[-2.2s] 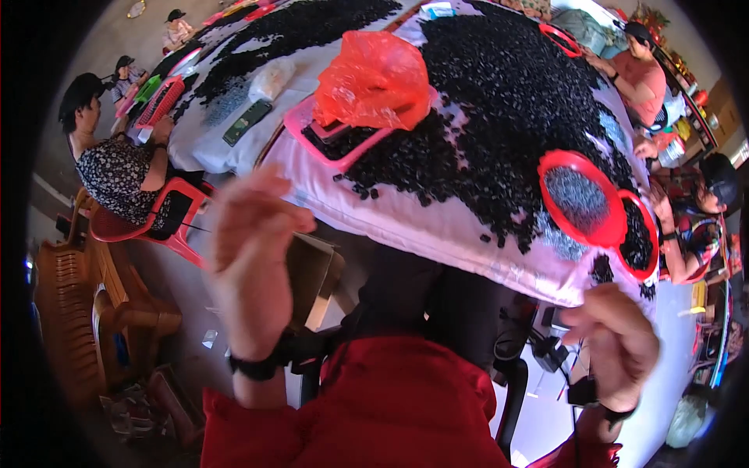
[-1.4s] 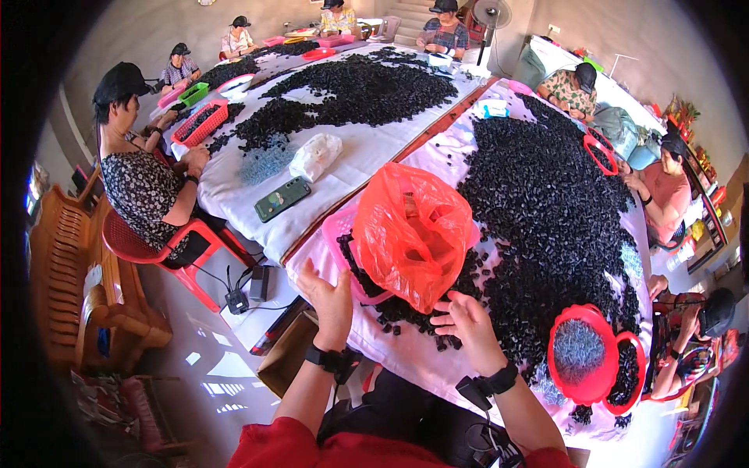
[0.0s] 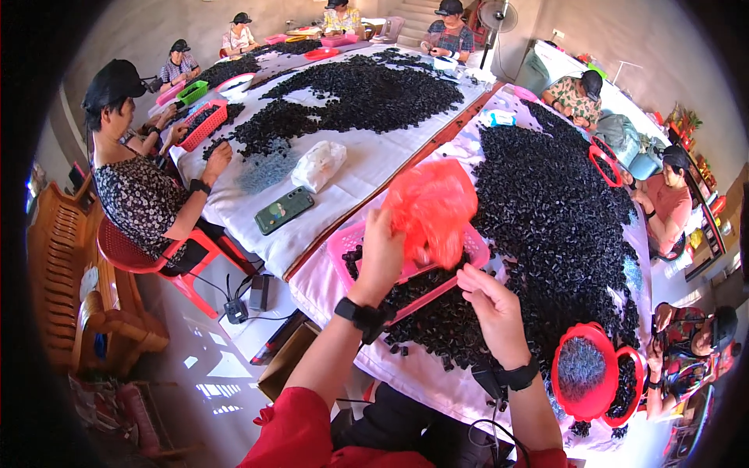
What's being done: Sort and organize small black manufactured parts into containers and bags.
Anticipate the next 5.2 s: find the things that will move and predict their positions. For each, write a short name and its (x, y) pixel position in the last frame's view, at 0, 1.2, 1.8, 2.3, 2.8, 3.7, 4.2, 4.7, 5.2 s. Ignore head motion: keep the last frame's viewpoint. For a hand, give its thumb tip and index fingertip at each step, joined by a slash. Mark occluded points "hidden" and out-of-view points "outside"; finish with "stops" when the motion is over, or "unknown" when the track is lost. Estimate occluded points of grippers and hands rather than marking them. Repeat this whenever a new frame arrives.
red plastic bag: (431, 211) (424, 224) (439, 217) (466, 232) (495, 226) (496, 332) (495, 334) (495, 338) (511, 324)
pink device with two dark panels: (419, 264) (419, 264) (419, 264) (419, 264) (419, 264) (419, 264) (425, 262) (427, 254) (471, 326)
left hand: (400, 231)/(403, 215) (409, 262)/(368, 205) (444, 236)/(438, 214) (465, 252)/(468, 232) (363, 237)/(354, 214) (346, 262)/(317, 250) (398, 288)/(378, 241) (409, 277)/(376, 243) (460, 359)/(440, 314)
right hand: (472, 291)/(467, 267) (460, 256)/(457, 241) (468, 272)/(472, 245) (440, 252)/(440, 233) (502, 241)/(501, 221) (505, 340)/(509, 311) (501, 362)/(499, 353) (534, 345)/(531, 324) (472, 333)/(461, 328)

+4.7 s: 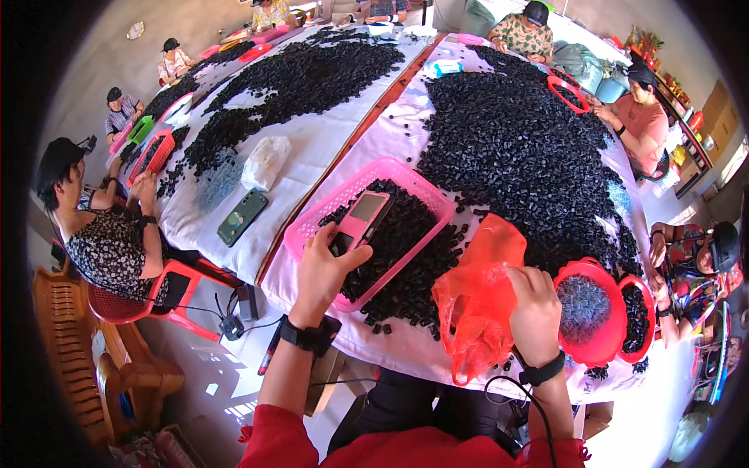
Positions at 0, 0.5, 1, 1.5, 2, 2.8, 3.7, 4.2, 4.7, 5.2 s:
red plastic bag: (480, 295) (494, 276) stops
pink rectangular plastic basket: (374, 232) (374, 232) (371, 232) (373, 230) (369, 231) (241, 328) (266, 389) (275, 383) (276, 378) (271, 377)
pink device with two dark panels: (358, 225) (434, 291) (430, 297) (431, 296) (432, 296) (428, 301) (429, 299) (433, 298) stops
left hand: (367, 251)/(330, 224) (443, 326)/(409, 282) (325, 262)/(337, 274) (331, 268)/(338, 271) (328, 261)/(335, 260) (217, 386)/(217, 370) (250, 428)/(249, 425) (265, 419)/(266, 412) (266, 414)/(266, 412) (264, 411)/(261, 406)
right hand: (522, 295)/(512, 274) (449, 295)/(439, 291) (449, 298)/(439, 300) (448, 293)/(444, 304) (452, 293)/(447, 306) (452, 286)/(446, 298) (457, 282)/(450, 293) (461, 283)/(453, 294) stops

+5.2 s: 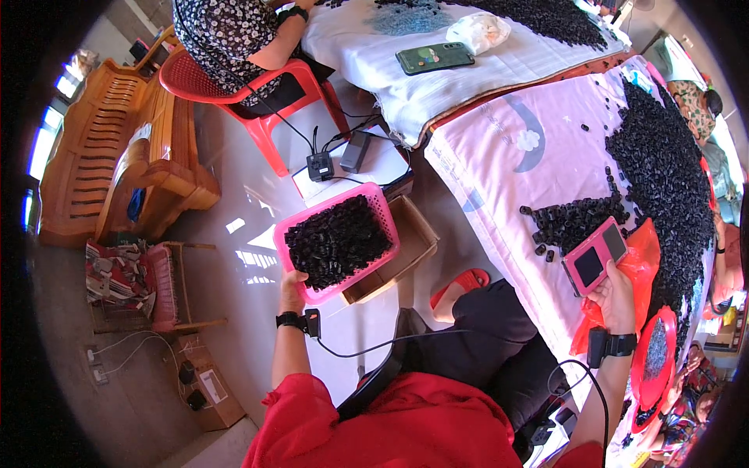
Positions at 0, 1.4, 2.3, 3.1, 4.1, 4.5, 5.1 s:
pink rectangular plastic basket: (337, 241) (341, 240) (372, 245) (291, 184) (495, 97) (538, 107) (544, 103)
left hand: (301, 275)/(300, 267) (309, 270)/(299, 235) (349, 281)/(343, 240) (231, 261)/(235, 230) (471, 103)/(456, 103) (519, 117)/(519, 108) (537, 125)/(531, 134)
right hand: (613, 259)/(596, 264) (612, 261)/(596, 262) (610, 262)/(594, 264) (590, 267)/(583, 261) (584, 265)/(577, 264) (584, 273)/(577, 274) (617, 309)/(627, 297)

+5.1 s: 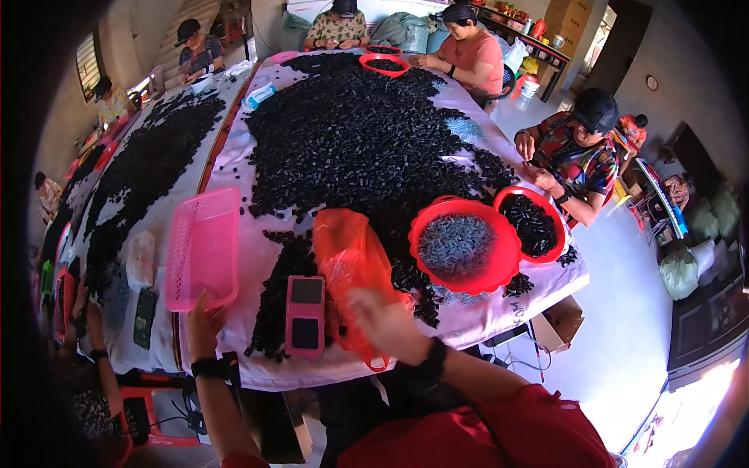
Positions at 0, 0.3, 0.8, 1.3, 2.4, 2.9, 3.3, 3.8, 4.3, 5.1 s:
pink rectangular plastic basket: (205, 249) (216, 242) (224, 240) (224, 240) (209, 252) (214, 253) (215, 254) (218, 250) (222, 245) (216, 227)
red scalloped plastic bowl: (465, 246) (469, 243) (477, 244) (434, 213) (227, 227) (214, 207) (208, 192) (192, 261) (205, 366) (210, 338)
left hand: (202, 294)/(212, 295) (205, 289)/(216, 294) (194, 302)/(185, 302) (181, 284)/(163, 293) (221, 259)/(221, 251) (213, 251)/(218, 258) (212, 253)/(209, 253) (179, 322)/(178, 305) (209, 413)/(200, 397) (207, 381)/(206, 374)
right hand: (362, 310)/(357, 295) (518, 251)/(551, 243) (507, 283)/(506, 277) (508, 249)/(497, 235) (209, 188)/(217, 185) (186, 186)/(195, 179) (195, 164)/(201, 151) (232, 206)/(238, 218) (249, 261)/(251, 258) (265, 238)/(266, 238)

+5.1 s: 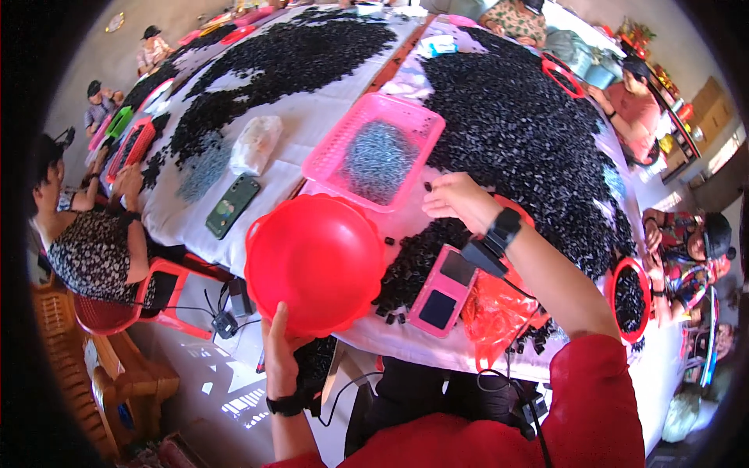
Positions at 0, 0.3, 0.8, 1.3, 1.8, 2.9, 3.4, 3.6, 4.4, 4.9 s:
red plastic bag: (497, 304) (497, 304) (510, 281) (552, 223) (613, 378) (285, 375) (294, 367) (297, 369) (298, 369) (301, 363)
left hand: (286, 310)/(282, 298) (326, 342)/(308, 326) (471, 351)/(478, 314) (484, 257)/(471, 202) (566, 363)/(568, 222) (273, 376)/(275, 368) (272, 386)/(269, 384) (277, 386)/(263, 381) (300, 374)/(274, 362) (294, 366)/(287, 361)
right hand: (432, 191)/(427, 189) (508, 265)/(514, 228) (529, 300)/(526, 276) (567, 198)/(557, 185) (591, 300)/(578, 291) (309, 364)/(301, 363) (347, 349)/(346, 350) (345, 351)/(347, 355) (321, 356)/(313, 350) (340, 347)/(330, 337)

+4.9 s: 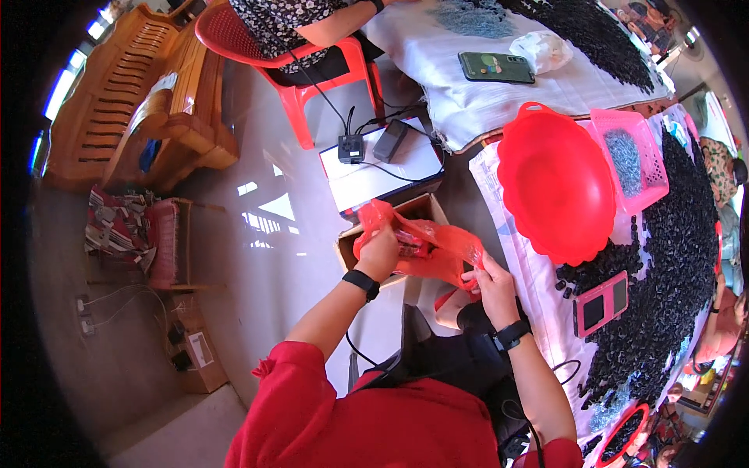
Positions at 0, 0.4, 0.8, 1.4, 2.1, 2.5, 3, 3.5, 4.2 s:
red plastic bag: (421, 246) (434, 247) (436, 252) (432, 258) (423, 270) (433, 272) (432, 285) (410, 277) (423, 298)
left hand: (392, 241)/(390, 230) (422, 219)/(430, 194) (401, 215)/(402, 214) (418, 229)/(417, 221) (393, 240)/(396, 233) (392, 248)/(390, 244) (400, 265)/(401, 253) (399, 279)/(414, 267) (400, 285)/(425, 259)
right hand: (480, 266)/(475, 249) (479, 268)/(475, 252) (487, 259)/(484, 243) (466, 270)/(474, 252) (456, 283)/(466, 264) (470, 253)/(464, 248) (474, 272)/(467, 257) (408, 327)/(400, 300) (418, 303)/(414, 293)

